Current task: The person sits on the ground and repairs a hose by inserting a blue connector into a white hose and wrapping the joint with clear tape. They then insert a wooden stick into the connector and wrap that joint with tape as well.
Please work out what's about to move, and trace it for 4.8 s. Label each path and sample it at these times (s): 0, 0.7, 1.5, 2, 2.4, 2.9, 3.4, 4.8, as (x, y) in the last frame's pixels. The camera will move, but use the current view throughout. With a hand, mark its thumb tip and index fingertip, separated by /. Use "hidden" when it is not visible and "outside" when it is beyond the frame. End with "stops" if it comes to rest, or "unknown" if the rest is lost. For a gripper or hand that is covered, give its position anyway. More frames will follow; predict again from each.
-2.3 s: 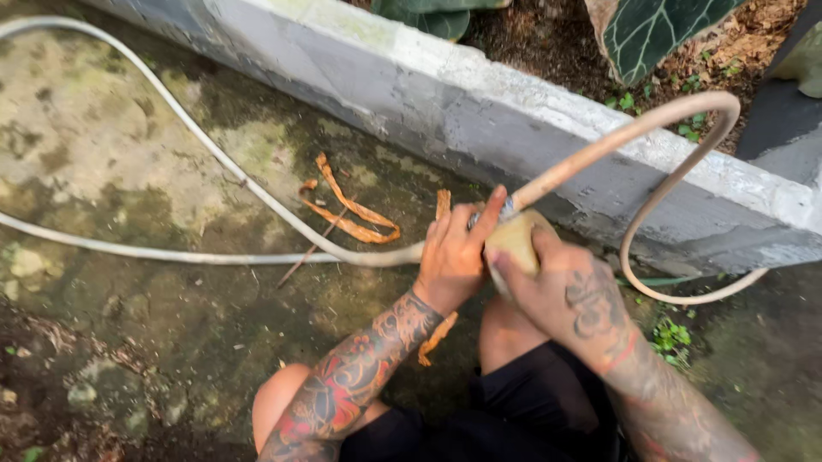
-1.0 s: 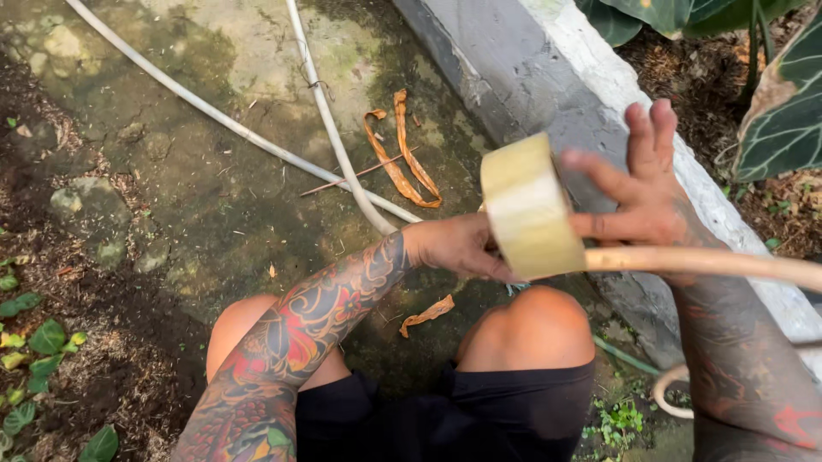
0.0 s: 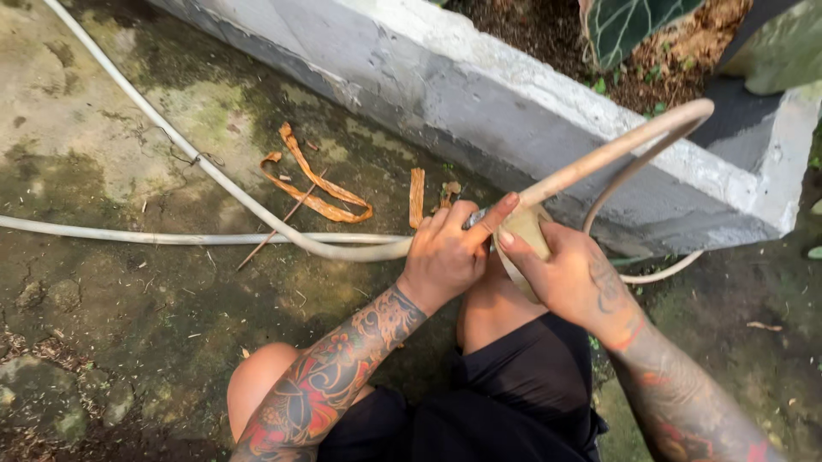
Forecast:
roll of clear tape: (521, 246) (466, 199) (460, 170) (530, 277) (549, 249) (571, 233) (503, 203) (460, 138)
white and beige hose with taped joint: (480, 218) (477, 270) (471, 224) (515, 207) (512, 204) (451, 172) (440, 183) (439, 175)
left hand: (482, 232)/(512, 193) (465, 292)/(468, 276) (482, 236)/(475, 231) (494, 240)/(513, 203) (494, 224)/(498, 185) (458, 191)/(451, 154) (433, 214)/(450, 205) (441, 199)/(431, 181)
right hand: (516, 235)/(525, 236) (505, 247)/(489, 227) (594, 179)/(593, 147) (480, 213)/(540, 249) (535, 221)/(532, 239) (589, 220)/(568, 222) (547, 184)/(479, 179) (466, 185)/(449, 132)

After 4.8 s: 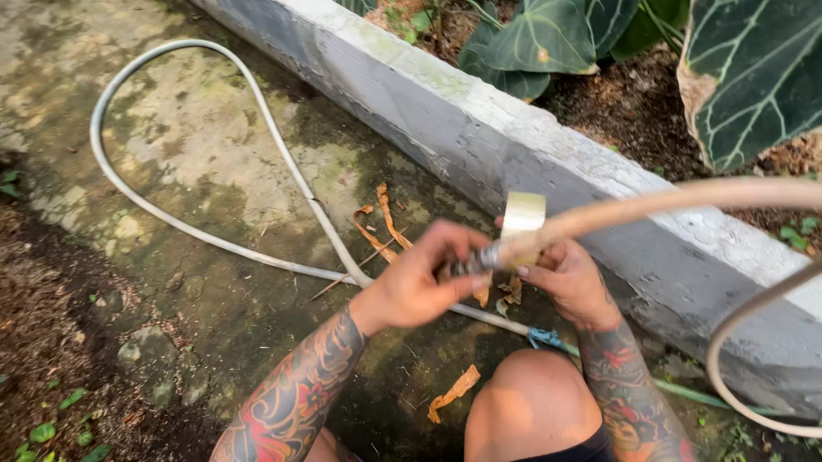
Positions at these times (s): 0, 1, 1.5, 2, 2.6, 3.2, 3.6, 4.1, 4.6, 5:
roll of clear tape: (521, 227) (512, 298) (452, 275) (420, 275) (413, 287) (398, 289) (314, 253) (264, 296) (119, 408) (166, 445)
white and beige hose with taped joint: (478, 261) (493, 350) (452, 373) (452, 373) (452, 373) (452, 373) (498, 364) (333, 327) (194, 343) (240, 425)
left hand: (478, 283)/(471, 265) (507, 371)/(512, 342) (428, 340)/(381, 218) (449, 338)/(368, 235) (438, 345)/(371, 246) (429, 339)/(358, 243) (351, 283)/(313, 235) (278, 293)/(250, 248) (67, 433)/(138, 381) outside/(186, 425)
right hand: (519, 274)/(513, 220) (545, 376)/(530, 306) (476, 328)/(474, 250) (454, 327)/(472, 260) (447, 342)/(458, 275) (421, 339)/(432, 292) (466, 407)/(466, 325) (326, 358)/(358, 323) (182, 353)/(221, 344) (393, 244)/(376, 222)

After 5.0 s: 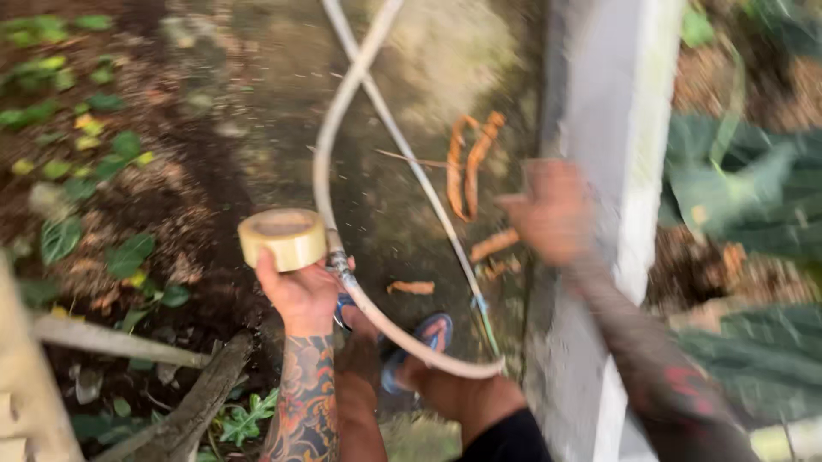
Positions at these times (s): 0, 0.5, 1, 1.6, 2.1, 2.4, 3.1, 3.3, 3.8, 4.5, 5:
roll of clear tape: (283, 239) (303, 230) (507, 387) (578, 361) (564, 373) (594, 357) (602, 314) (642, 303) (593, 357) outside outside
white and beige hose with taped joint: (340, 266) (321, 269) (474, 380) (512, 395) (484, 395) (496, 377) (547, 376) (591, 381) (585, 396) outside outside
left hand: (257, 255)/(292, 225) (350, 244)/(262, 224) (551, 403)/(455, 379) (549, 398)/(475, 401) (498, 422)/(489, 412) (522, 399)/(501, 389) (570, 405)/(547, 374) (603, 419)/(579, 389) (617, 436)/(572, 409) outside outside/(522, 460)
right hand: (506, 226)/(511, 199) (595, 184)/(642, 150) (577, 165)/(623, 131) (605, 380)/(579, 364) (600, 376)/(575, 365) (632, 366)/(602, 353) (627, 326)/(605, 309) (646, 324)/(638, 311) (629, 373)/(598, 354) (594, 444)/(568, 447) (604, 442)/(563, 448)

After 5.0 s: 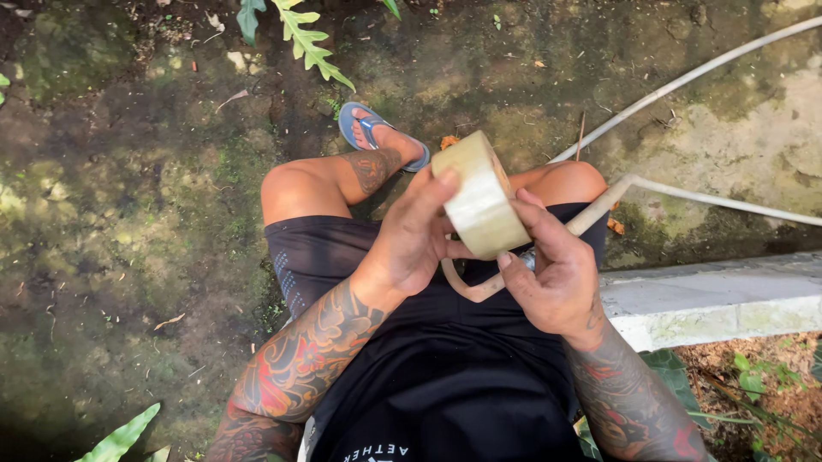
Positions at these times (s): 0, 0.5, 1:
left hand: (449, 176)/(473, 161) (458, 187)/(479, 175) (495, 229)/(461, 148)
right hand: (502, 261)/(505, 202) (508, 254)/(511, 216) (517, 250)/(519, 210)

